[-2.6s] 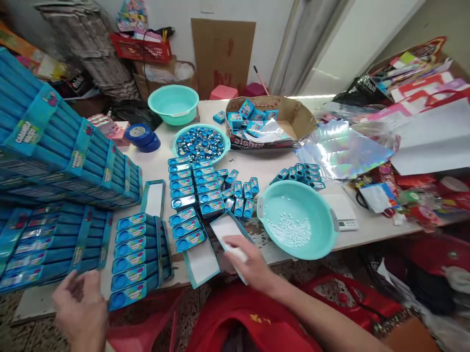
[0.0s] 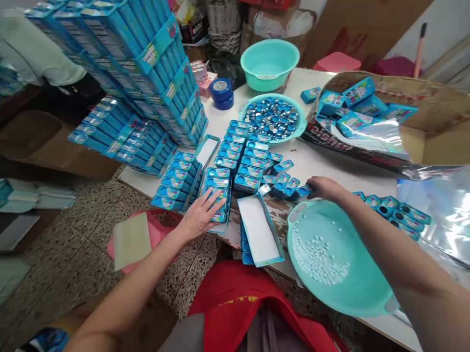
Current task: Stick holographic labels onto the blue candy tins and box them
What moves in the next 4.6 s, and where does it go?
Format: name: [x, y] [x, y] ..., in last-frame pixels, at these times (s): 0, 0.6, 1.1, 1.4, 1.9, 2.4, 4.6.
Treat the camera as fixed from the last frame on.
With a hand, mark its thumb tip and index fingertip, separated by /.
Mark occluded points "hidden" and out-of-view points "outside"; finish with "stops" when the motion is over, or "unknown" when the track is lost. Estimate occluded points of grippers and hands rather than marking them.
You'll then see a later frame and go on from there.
teal basin with white candies: [339, 256] [339, 256] [339, 256] [339, 256] [339, 256] [340, 249] [416, 129]
blue display tray for tins: [217, 196] [212, 215] [210, 203] [212, 194] [214, 202] stops
blue display tray for tins: [260, 230] [260, 230] [260, 230] [260, 230] [259, 230] [279, 236] [320, 237]
blue candy tin: [304, 191] [212, 240] [209, 230] [208, 229] stops
left hand: [219, 223]/[225, 199] [182, 220]/[203, 210] [211, 237]/[190, 206] [225, 223]/[218, 194] [266, 189]/[262, 168] [304, 186]/[297, 172] [303, 227]/[295, 215]
right hand: [309, 196]/[307, 189] [214, 244]/[212, 231] [215, 231]/[226, 209] [217, 229]/[227, 207] [265, 223]/[260, 223] [333, 263]/[343, 251] [434, 137]/[436, 146]

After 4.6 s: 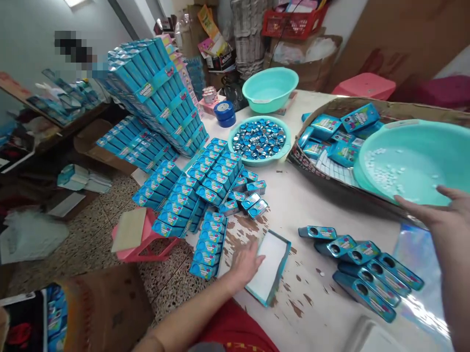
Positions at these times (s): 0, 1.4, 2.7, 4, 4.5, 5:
blue display tray for tins: [268, 266] [266, 268] [263, 261] [263, 261] [273, 256] [276, 251]
blue display tray full of tins: [222, 176] [222, 176] [197, 153] [203, 148] stops
bunch of blue candy tins: hidden [273, 238] [252, 227] [269, 228] [279, 243] [282, 236]
blue candy tin: hidden hidden hidden [237, 205] [240, 206] [272, 270]
left hand: [260, 252]/[258, 237] [232, 204]/[228, 188] [183, 157]/[187, 158] [238, 209]/[235, 191] [244, 211]/[239, 189] [270, 275]/[287, 258]
right hand: [426, 180]/[426, 191] [268, 253]/[278, 244] unknown

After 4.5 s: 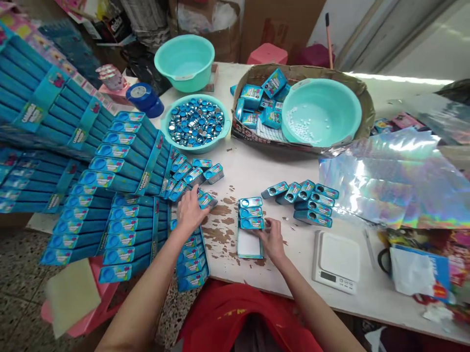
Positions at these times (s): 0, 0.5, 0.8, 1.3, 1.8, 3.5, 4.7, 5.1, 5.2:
blue candy tin: [205, 200] [254, 242] [252, 244] [252, 244] hidden hidden hidden hidden hidden
blue candy tin: [214, 173] [214, 173] [214, 173] [222, 190] [261, 255] [254, 253] hidden [252, 253] [252, 253]
left hand: [210, 203]/[197, 184] [254, 247]/[262, 225] [237, 202]/[230, 181] [219, 199]/[220, 189] [258, 259]/[265, 246] unknown
right hand: [258, 226]/[262, 216] [263, 249]/[263, 232] [255, 245]/[260, 226] [261, 244]/[259, 227] [264, 252]/[261, 235] [260, 231]/[267, 216] [233, 222]/[244, 199] [190, 253]/[200, 229] [194, 247]/[203, 226]

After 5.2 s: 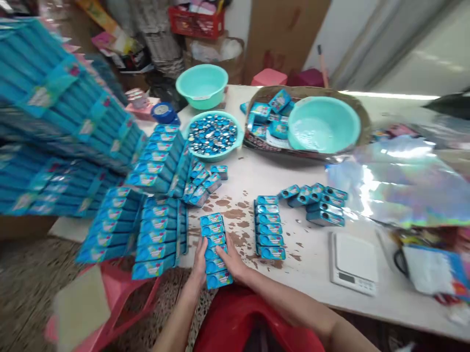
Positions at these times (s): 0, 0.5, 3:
blue display tray for tins: [269, 228] [280, 223] [274, 235]
blue display tray full of tins: [216, 250] [241, 223] [238, 226]
holographic label sheet: [411, 181] [411, 181] [460, 176]
left hand: [206, 235]/[210, 228] [245, 213]/[231, 195] unknown
right hand: [218, 245]/[226, 227] [259, 226]/[270, 207] outside

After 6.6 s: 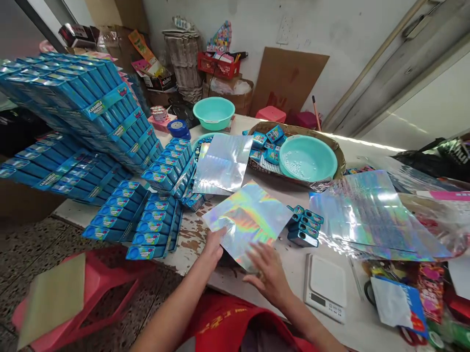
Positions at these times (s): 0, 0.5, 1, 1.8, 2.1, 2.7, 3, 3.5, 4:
holographic label sheet: [248, 221] [238, 230] [217, 276] outside outside outside outside outside outside
left hand: [230, 225]/[225, 221] [182, 253]/[198, 241] [152, 302]/[147, 269] outside outside outside outside outside outside
right hand: [249, 264]/[252, 248] [267, 241]/[272, 240] [243, 258]/[254, 233] [215, 338]/[215, 293] [186, 338]/[190, 301] outside outside [39, 349]/[52, 345] [97, 323]/[101, 322]

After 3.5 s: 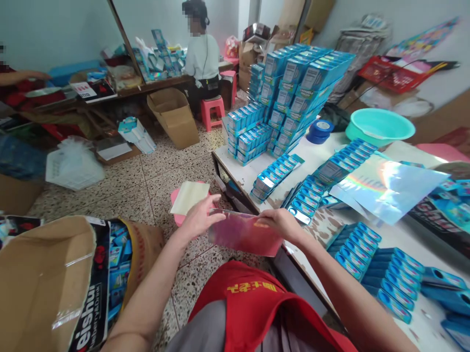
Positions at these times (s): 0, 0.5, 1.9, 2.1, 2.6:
holographic label sheet: [246, 233] [256, 236] [363, 254] [374, 257] [371, 260]
left hand: [227, 215]/[224, 204] [243, 221]/[243, 222] [410, 249]/[394, 250] [407, 246]/[394, 249] [410, 250]/[395, 251]
right hand: [256, 220]/[253, 223] [278, 231]/[273, 232] [427, 258]/[414, 247] [418, 263]/[410, 245] [415, 270]/[410, 255]

